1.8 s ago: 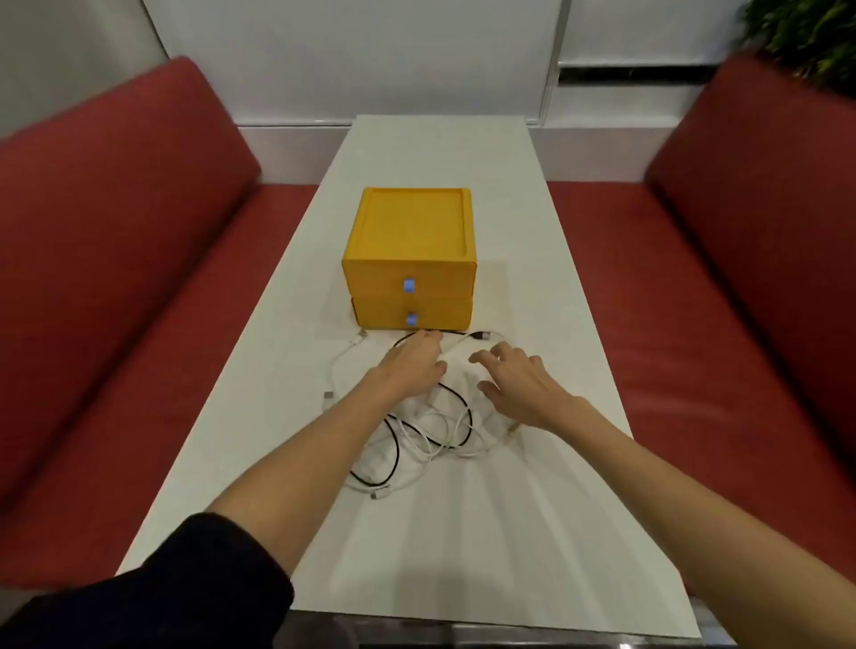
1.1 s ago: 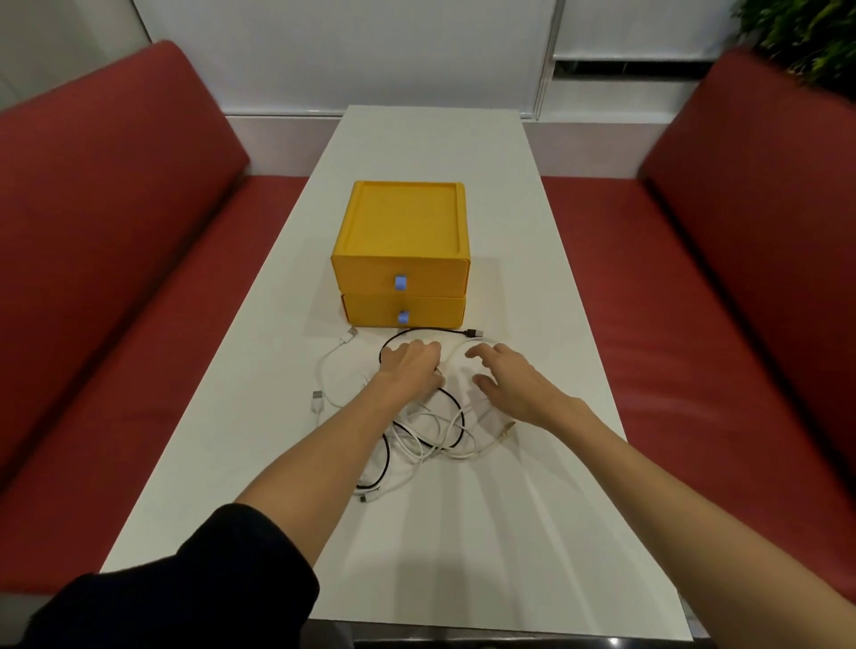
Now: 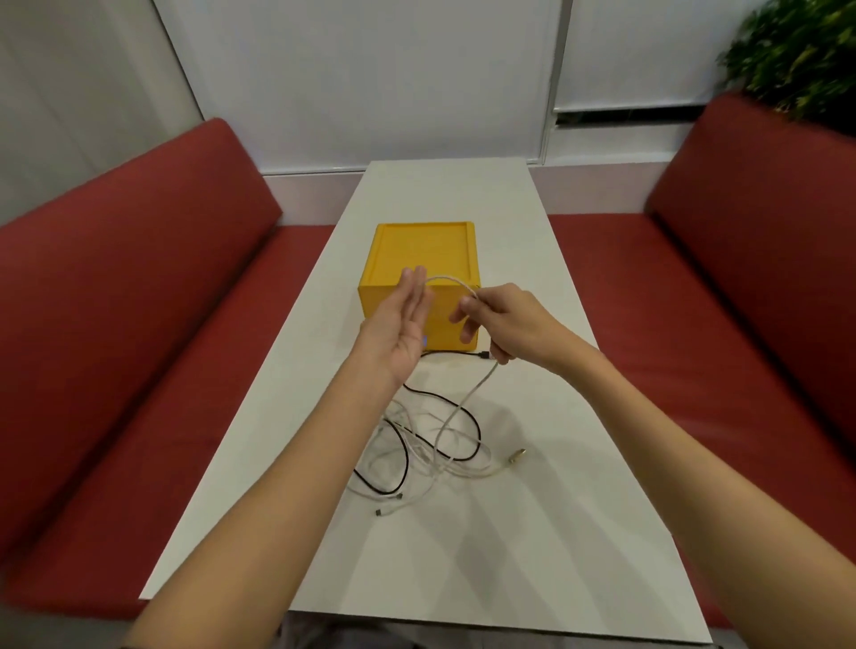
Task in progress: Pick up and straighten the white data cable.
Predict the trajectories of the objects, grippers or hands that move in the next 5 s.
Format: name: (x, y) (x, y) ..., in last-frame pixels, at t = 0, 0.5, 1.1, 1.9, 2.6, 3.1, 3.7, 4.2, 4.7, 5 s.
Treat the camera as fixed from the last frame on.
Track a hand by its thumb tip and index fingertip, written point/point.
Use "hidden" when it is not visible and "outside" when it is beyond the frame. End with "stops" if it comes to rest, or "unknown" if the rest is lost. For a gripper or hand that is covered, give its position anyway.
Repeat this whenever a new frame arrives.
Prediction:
thick white USB cable: (461, 401) (479, 365) (457, 326) (452, 309) (400, 320) (407, 283) (388, 326) (429, 335) (488, 482) (458, 467)
left hand: (415, 275)/(425, 275) (379, 251)/(409, 252) (350, 253)/(379, 261) (408, 301)/(403, 313) (354, 261)/(377, 277) (413, 337)/(406, 346) (447, 379)/(440, 383) (384, 377)/(390, 390) (346, 377)/(348, 386) (362, 357)/(375, 374)
right hand: (462, 293)/(454, 320) (479, 343)/(485, 369) (455, 335)/(444, 342) (443, 304)/(434, 312) (459, 404)/(459, 411) (464, 386)/(450, 387) (455, 391)/(449, 388) (517, 389)/(497, 392) (521, 406)/(500, 397) (511, 375)/(502, 380)

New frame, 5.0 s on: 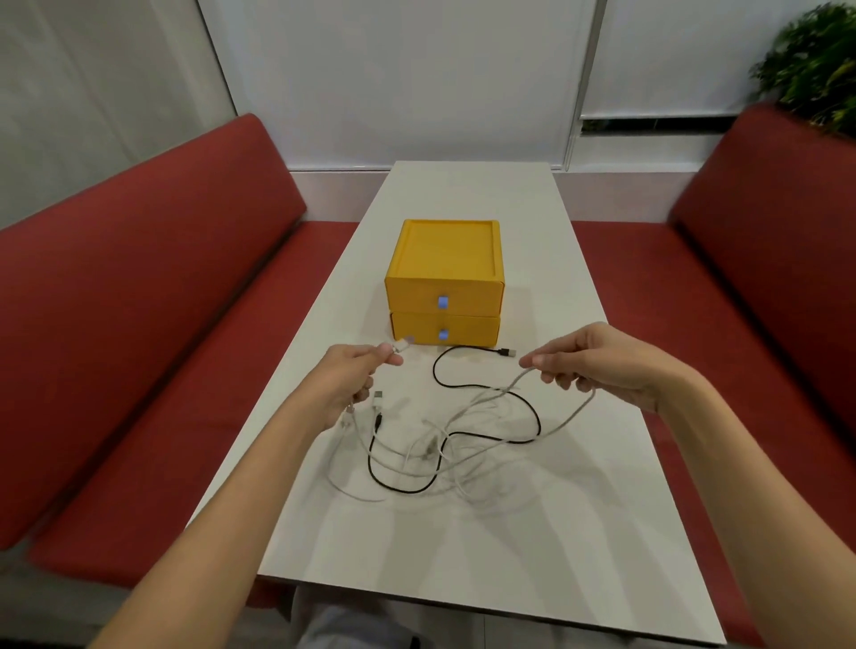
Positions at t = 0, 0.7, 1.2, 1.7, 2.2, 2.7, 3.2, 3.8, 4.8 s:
thick white USB cable: (481, 450) (479, 434) (493, 427) (507, 423) (496, 427) (499, 438) (497, 457) (545, 521) (496, 524)
left hand: (389, 342)/(401, 360) (450, 318)/(459, 318) (448, 326)/(451, 327) (459, 320)/(473, 329) (466, 322)/(484, 324) (473, 345)/(491, 347) (484, 353)/(500, 346) (438, 379)/(455, 380) (346, 392)/(359, 389)
right hand: (535, 366)/(525, 371) (515, 295)/(496, 295) (569, 354)/(548, 331) (572, 329)/(556, 330) (576, 376)/(590, 366) (605, 399)/(605, 387) (533, 449)/(503, 439) (553, 479)/(557, 489) (534, 507)/(536, 459)

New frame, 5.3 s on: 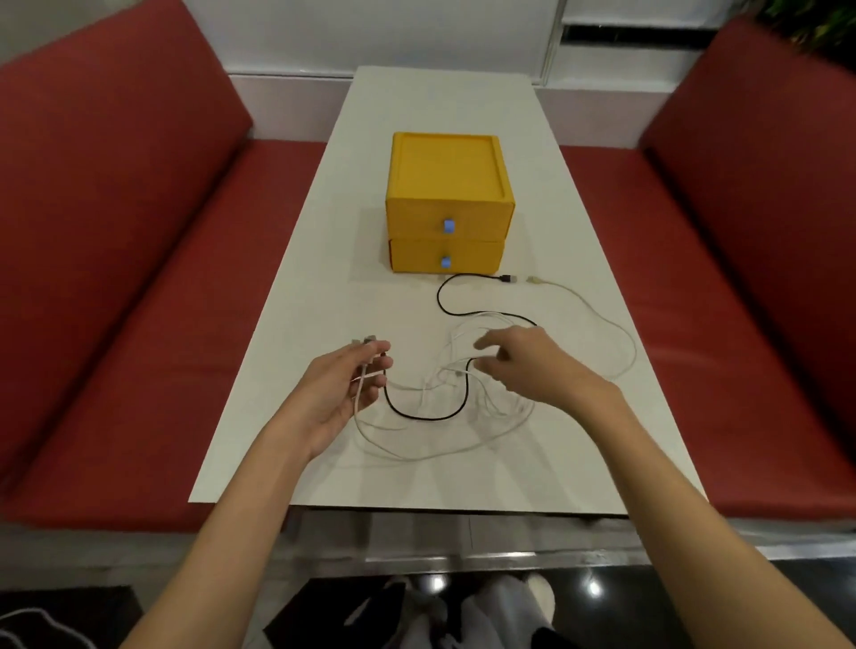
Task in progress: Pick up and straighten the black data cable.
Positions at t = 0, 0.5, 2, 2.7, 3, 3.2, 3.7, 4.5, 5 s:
thick white USB cable: (488, 439) (458, 436) (463, 415) (447, 390) (434, 319) (449, 332) (443, 322) (465, 315) (474, 304)
white USB cable: (468, 381) (477, 369) (451, 367) (448, 354) (449, 319) (456, 319) (459, 307) (474, 307) (478, 296)
left hand: (377, 343)/(393, 345) (342, 351)/(362, 350) (329, 246)/(353, 259) (327, 179)/(352, 200) (271, 169)/(300, 187) (240, 199)/(269, 213) (246, 237)/(270, 251) (269, 267)/(288, 285) (303, 278)/(319, 298)
right hand: (478, 359)/(477, 344) (405, 368)/(400, 371) (418, 360)/(409, 367) (368, 317)/(353, 305) (437, 324)/(434, 337) (481, 324)/(477, 319) (514, 292)/(507, 297) (530, 247)/(526, 247) (552, 233)/(523, 248)

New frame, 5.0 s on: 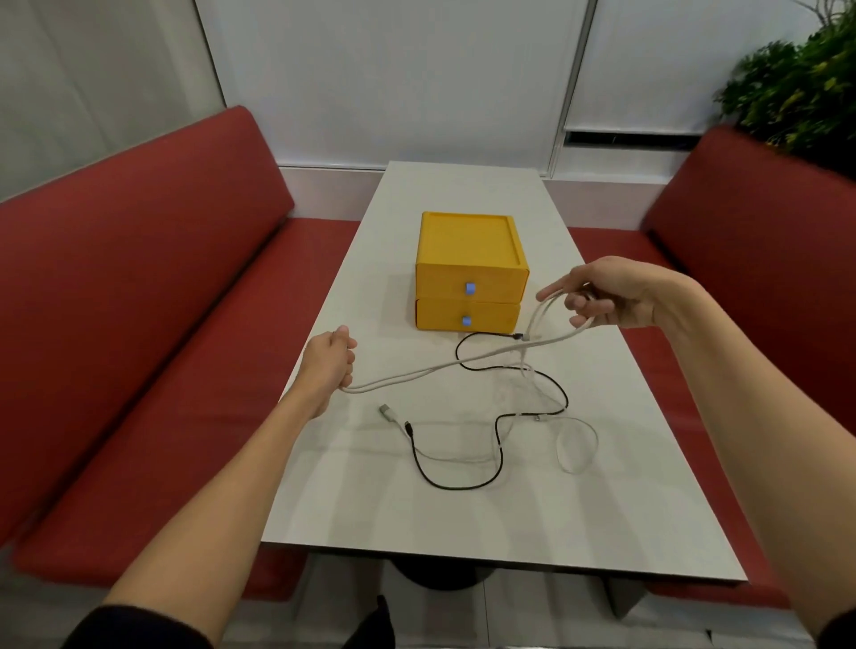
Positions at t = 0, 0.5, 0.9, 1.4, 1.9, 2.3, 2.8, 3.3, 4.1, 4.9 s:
thick white USB cable: (495, 353) (498, 353) (503, 356) (521, 362) (544, 416) (559, 423) (540, 445) (546, 468) (551, 463) (591, 468)
white USB cable: (498, 349) (505, 346) (510, 349) (521, 356) (532, 360) (554, 361) (555, 436) (552, 480) (568, 505) (598, 451)
left hand: (343, 327)/(356, 346) (329, 351)/(343, 370) (330, 358)/(343, 376) (363, 327)/(373, 347) (458, 314)/(453, 332) (437, 316)/(451, 332) (447, 332)/(461, 349) (441, 325)/(461, 337) (427, 331)/(445, 337) (451, 310)/(468, 327)
right hand: (563, 292)/(538, 304) (574, 262)/(550, 277) (552, 265)/(554, 274) (505, 254)/(517, 275) (508, 245)/(483, 259) (570, 241)/(549, 252) (640, 359)/(636, 355) (611, 426)/(599, 430) (606, 421)/(624, 420) (444, 365)/(429, 386)

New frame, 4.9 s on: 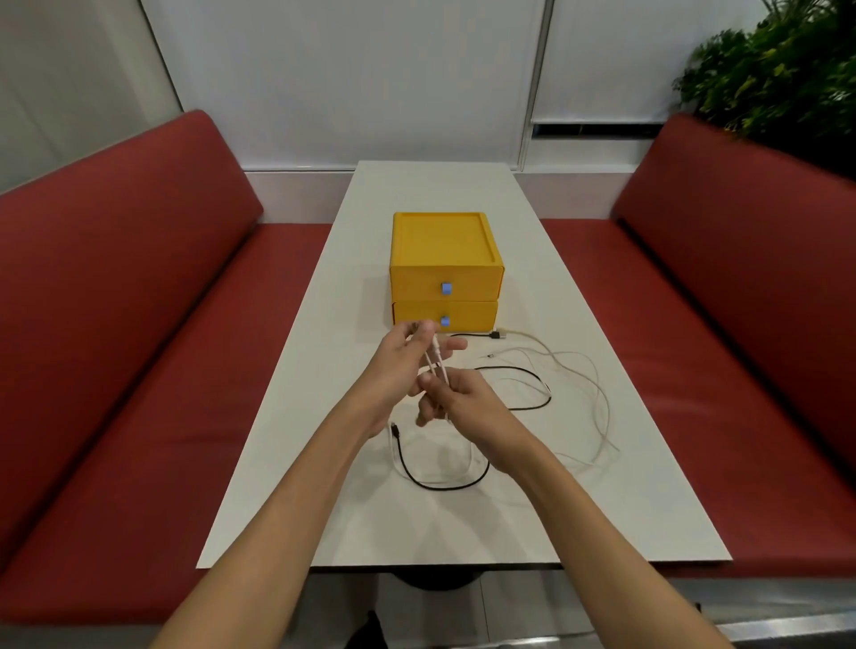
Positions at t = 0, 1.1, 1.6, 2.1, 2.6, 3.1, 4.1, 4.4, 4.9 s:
thick white USB cable: (575, 466) (530, 455) (497, 469) (523, 483) (528, 485) (526, 487) (520, 485) (541, 486) (508, 482)
white USB cable: (582, 448) (524, 448) (490, 464) (516, 477) (521, 481) (519, 483) (507, 481) (534, 477) (495, 479)
thin white USB cable: (471, 448) (471, 448) (471, 448) (471, 448) (471, 448) (454, 414) (421, 423) (430, 431) (401, 425)
left hand: (426, 315)/(444, 330) (374, 348)/(383, 353) (350, 340)/(365, 347) (340, 337)/(377, 340) (354, 359)/(371, 349) (353, 360)/(368, 356) (356, 350)/(377, 352) (394, 351)/(416, 357) (390, 327)/(417, 333)
right hand: (423, 371)/(408, 394) (490, 441)/(492, 466) (498, 482)/(485, 475) (388, 429)/(400, 433) (399, 428)/(416, 427) (389, 427)/(409, 433) (396, 382)/(394, 392) (405, 384)/(398, 395) (401, 354)/(396, 371)

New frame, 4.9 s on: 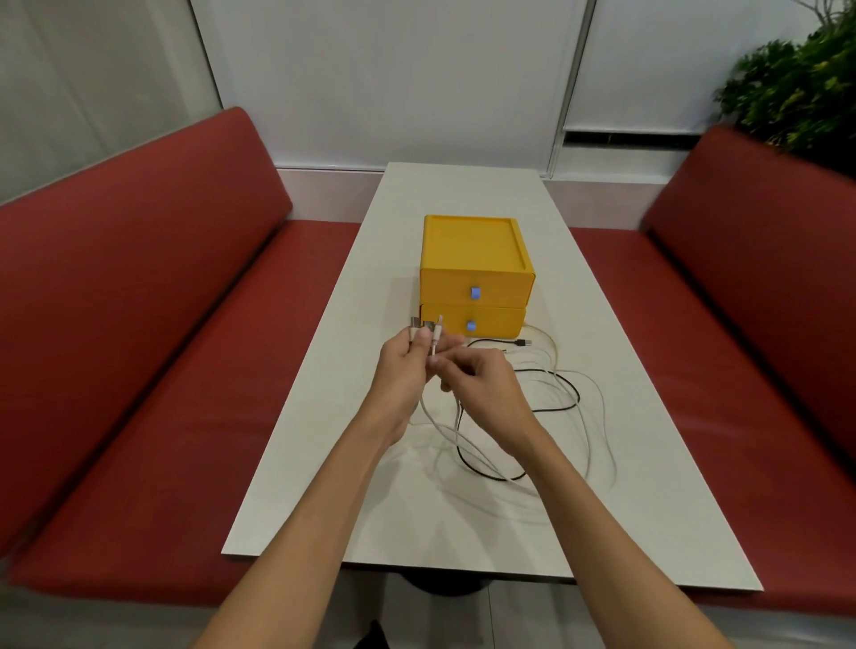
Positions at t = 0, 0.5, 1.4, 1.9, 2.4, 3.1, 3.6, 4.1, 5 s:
thick white USB cable: (535, 492) (539, 493) (503, 443) (509, 474) (514, 479) (516, 488) (517, 487) (509, 485) (509, 512)
white USB cable: (522, 488) (526, 484) (490, 436) (502, 445) (501, 468) (516, 508) (516, 517) (501, 514) (502, 525)
thin white USB cable: (468, 428) (485, 417) (522, 322) (576, 346) (630, 323) (629, 360) (609, 361) (585, 495) (586, 500)
left hand: (423, 328)/(449, 336) (422, 323)/(447, 329) (354, 282)/(373, 289) (364, 314)/(380, 324) (379, 331)/(394, 344) (383, 341)/(397, 355) (400, 342)/(401, 359) (393, 340)/(401, 355) (408, 354)/(413, 363)
right hand: (433, 356)/(426, 373) (428, 358)/(422, 379) (556, 324)/(552, 331) (618, 326)/(624, 321) (648, 264)/(649, 273) (644, 293)/(660, 303) (657, 290)/(631, 279) (598, 432)/(575, 424) (511, 406)/(541, 389)

